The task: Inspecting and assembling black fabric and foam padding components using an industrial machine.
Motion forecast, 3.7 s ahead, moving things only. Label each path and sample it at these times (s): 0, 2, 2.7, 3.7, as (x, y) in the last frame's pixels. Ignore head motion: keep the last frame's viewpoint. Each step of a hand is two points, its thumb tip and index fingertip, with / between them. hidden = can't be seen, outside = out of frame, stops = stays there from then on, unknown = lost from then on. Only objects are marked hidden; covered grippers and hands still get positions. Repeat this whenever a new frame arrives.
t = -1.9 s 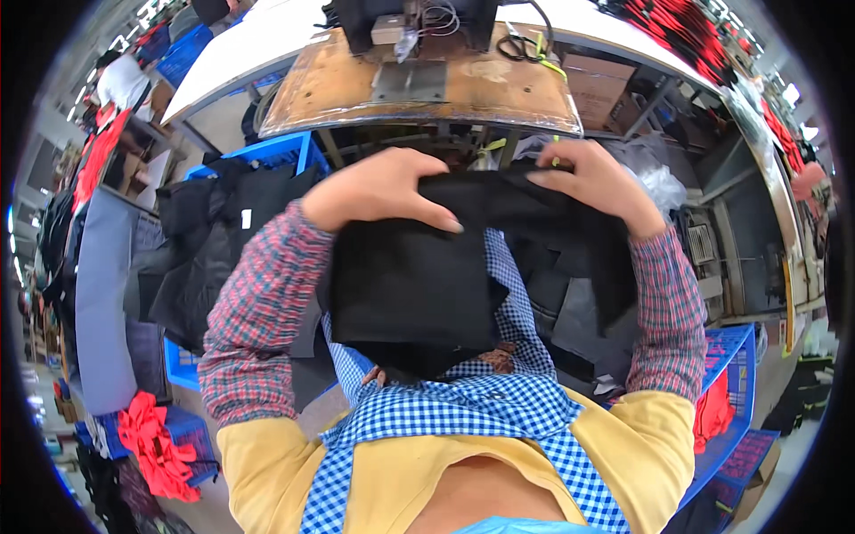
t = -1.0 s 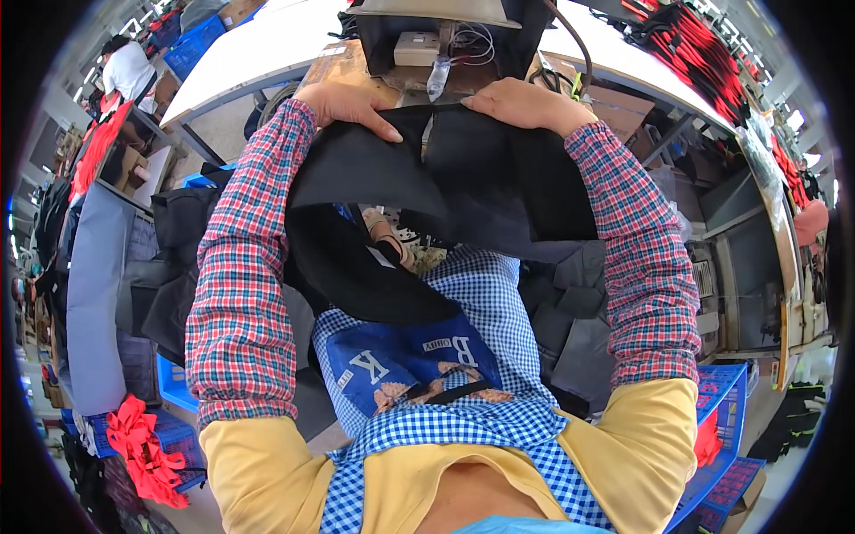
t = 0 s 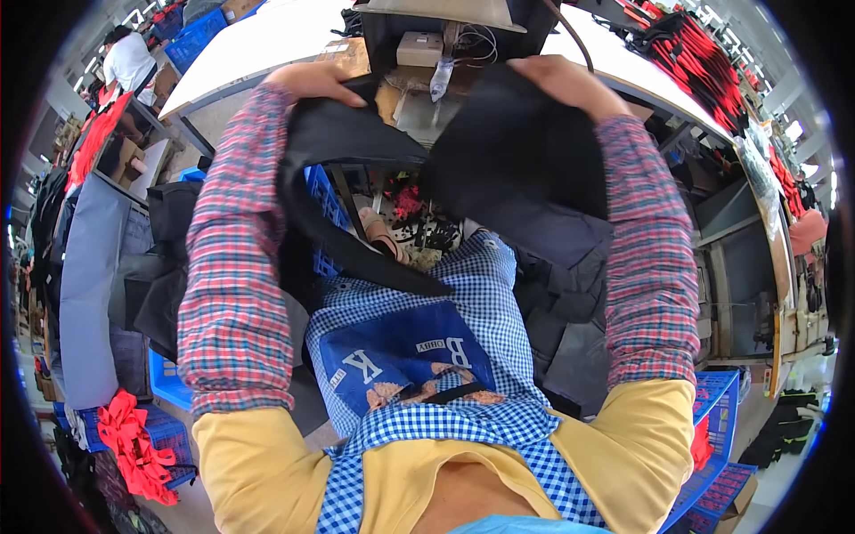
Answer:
black fabric panel: (327, 167) (547, 254) (518, 178) (524, 165)
black fabric panel: hidden (372, 297) (367, 167) (323, 144)
left hand: (363, 108)/(357, 101) (421, 236)/(403, 200) (405, 126)/(406, 113) (348, 88)/(343, 71)
right hand: (520, 70)/(513, 62) (513, 200)/(520, 202) (483, 102)/(489, 107) (534, 80)/(538, 84)

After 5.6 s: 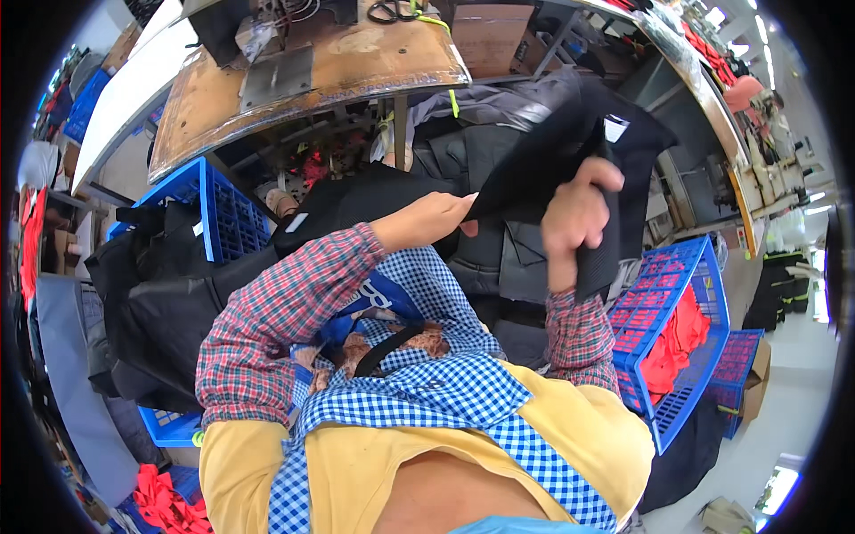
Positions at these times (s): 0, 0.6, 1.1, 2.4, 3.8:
black fabric panel: (561, 160) (431, 209) (401, 149) (369, 98) hidden
black fabric panel: hidden (358, 199) (233, 208) (232, 144) (289, 181)
left hand: (477, 200)/(463, 223) (377, 215)/(368, 212) (245, 124)/(235, 137) (251, 71)/(228, 80) (279, 111)/(266, 116)
right hand: (581, 187)/(596, 186) (412, 198)/(412, 177) (321, 117)/(330, 95) (301, 52)/(314, 47) (301, 142)/(301, 132)

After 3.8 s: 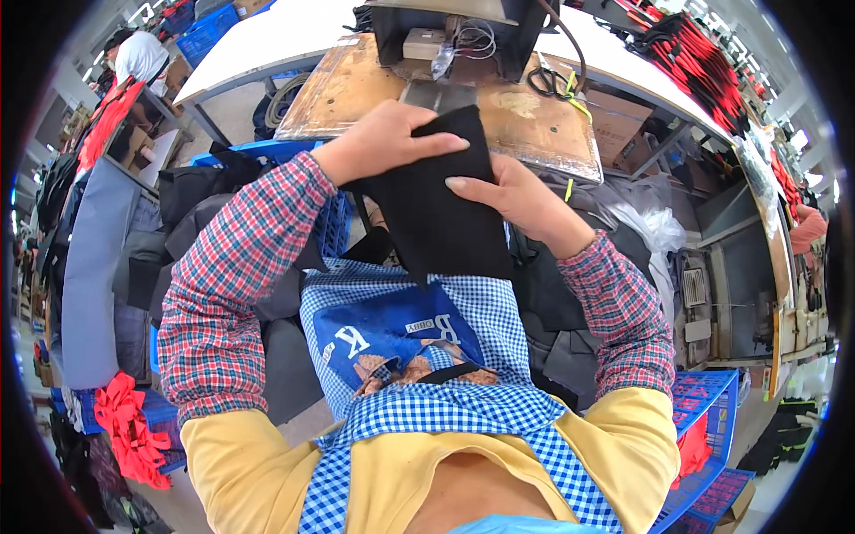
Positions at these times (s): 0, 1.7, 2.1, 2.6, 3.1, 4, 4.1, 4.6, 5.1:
black fabric panel: (434, 207) (566, 301) (531, 339) (497, 241) (489, 194) (495, 178) (492, 161) hidden hidden
black fabric panel: hidden (445, 354) (401, 326) (356, 212) (362, 159) (366, 140) (346, 139) (425, 207) (527, 292)
left hand: (453, 143)/(427, 137) (521, 316)/(519, 295) (460, 287)/(454, 262) (424, 134)/(413, 130) (420, 100)/(411, 94) (414, 81)/(415, 75) (389, 76)/(388, 64) (469, 127)/(455, 125) (481, 293)/(485, 253)
right hand: (464, 180)/(457, 168) (560, 324)/(561, 295) (491, 303)/(494, 268) (447, 157)/(474, 131) (438, 115)/(457, 93) (452, 91)/(463, 74) (479, 75)/(499, 63) (486, 176)/(479, 157) (721, 212)/(714, 183)

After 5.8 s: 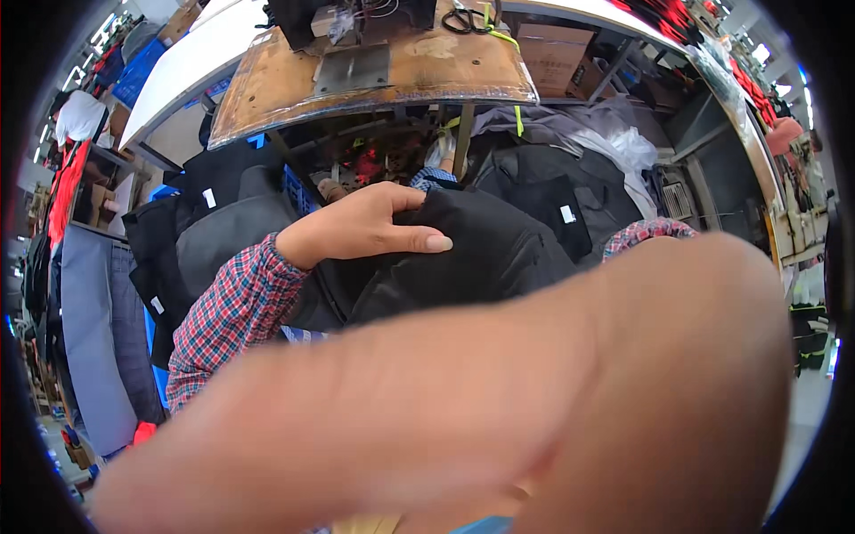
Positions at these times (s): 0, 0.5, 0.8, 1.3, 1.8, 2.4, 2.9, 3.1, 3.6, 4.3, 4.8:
black fabric panel: (468, 254) (462, 289) (438, 312) (449, 236) (418, 175) (405, 142) (400, 134) (402, 136) (532, 123) hidden hidden
black fabric panel: hidden hidden hidden (297, 242) (261, 169) (272, 126) (264, 129) (267, 124) (240, 166) (415, 229) (457, 297)
left hand: (444, 246)/(424, 242) (442, 250)/(424, 246) (423, 258)/(410, 232) (374, 173)/(359, 154) (317, 106)/(316, 99) (312, 78)/(313, 73) (311, 69)/(306, 64) (311, 65)/(306, 59) (251, 94)/(248, 102) (364, 168)/(344, 160) (527, 236)/(496, 203)
right hand: (590, 363)/(538, 427) (501, 423)/(350, 460) (395, 263)/(350, 181) (442, 167)/(435, 118) (386, 98)/(380, 80) (366, 66)/(367, 54) (370, 60)/(368, 47) (370, 57)/(367, 45) (559, 38)/(546, 28) (597, 115)/(592, 78) (576, 195)/(553, 123)

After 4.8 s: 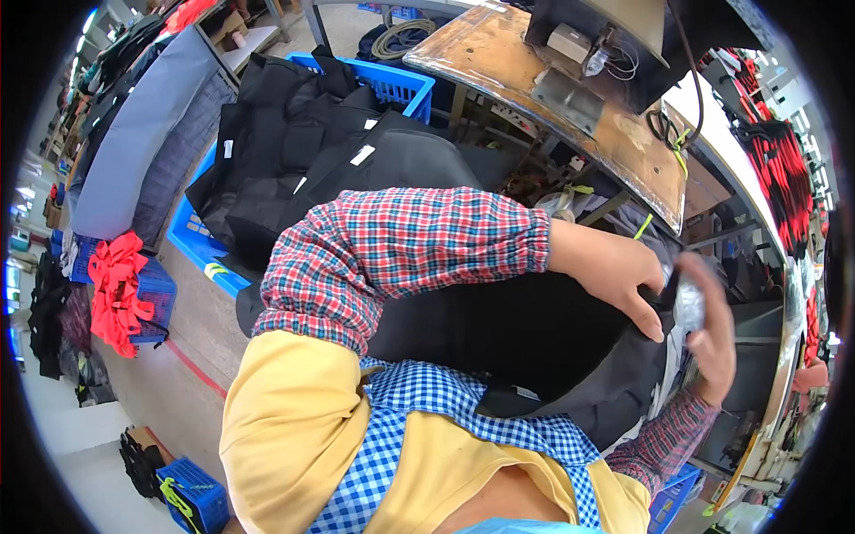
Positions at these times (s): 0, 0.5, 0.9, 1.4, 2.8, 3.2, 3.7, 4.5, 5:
black fabric panel: (534, 340) (550, 276) (536, 223) (544, 195) (620, 256) (652, 288) (732, 361) hidden hidden
black fabric panel: hidden (426, 219) (410, 131) (414, 126) (443, 113) (488, 190) (592, 261) (606, 329) (568, 286)
black fabric panel: hidden hidden hidden hidden hidden hidden hidden (432, 254) (352, 37)
left hand: (650, 339)/(631, 298) (574, 204)/(570, 187) (553, 115)/(549, 112) (558, 86)/(550, 85) (484, 34)/(486, 37) (529, 97)/(524, 94) (536, 199)/(521, 176) (554, 234)/(569, 222) (368, 166)/(379, 168)
right hand: (686, 333)/(696, 271) (613, 238)/(607, 203) (587, 149)/(578, 130) (584, 115)/(573, 102) (701, 227)/(700, 216) (711, 317)/(713, 332) (657, 284)/(663, 241) (614, 305)/(618, 288) (278, 88)/(268, 101)

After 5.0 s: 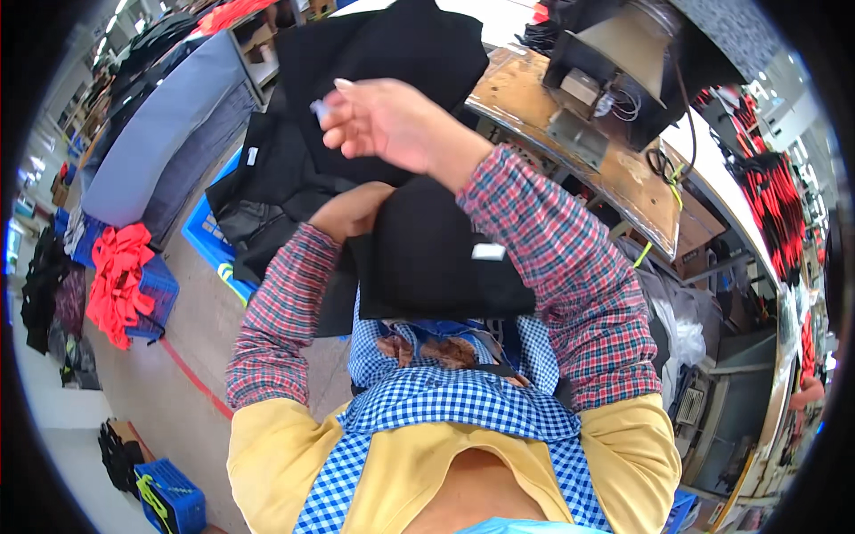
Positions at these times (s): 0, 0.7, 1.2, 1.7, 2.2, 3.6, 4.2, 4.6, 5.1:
black fabric panel: (586, 310) (500, 205) (619, 236) (624, 216) (624, 201) (647, 333) (617, 317) hidden hidden
black fabric panel: (434, 254) (337, 290) (430, 219) (470, 191) (471, 184) (287, 114) (273, 232) (281, 220) (294, 226)
black fabric panel: (381, 67) (348, 145) stops
left hand: (399, 184)/(408, 187) (371, 180)/(367, 179) (528, 167)/(525, 144) (554, 142)/(549, 128) (557, 130)/(553, 114) (208, 43)/(203, 30) (338, 224)/(321, 212) (281, 186)/(281, 188) (372, 248)/(353, 228)
right hand: (341, 100)/(328, 111) (461, 178)/(461, 160) (602, 206)/(609, 187) (609, 171)/(612, 175) (612, 155)/(613, 161) (687, 296)/(694, 298) (542, 267)/(553, 260) (546, 257)/(555, 260) (547, 255)/(554, 259)

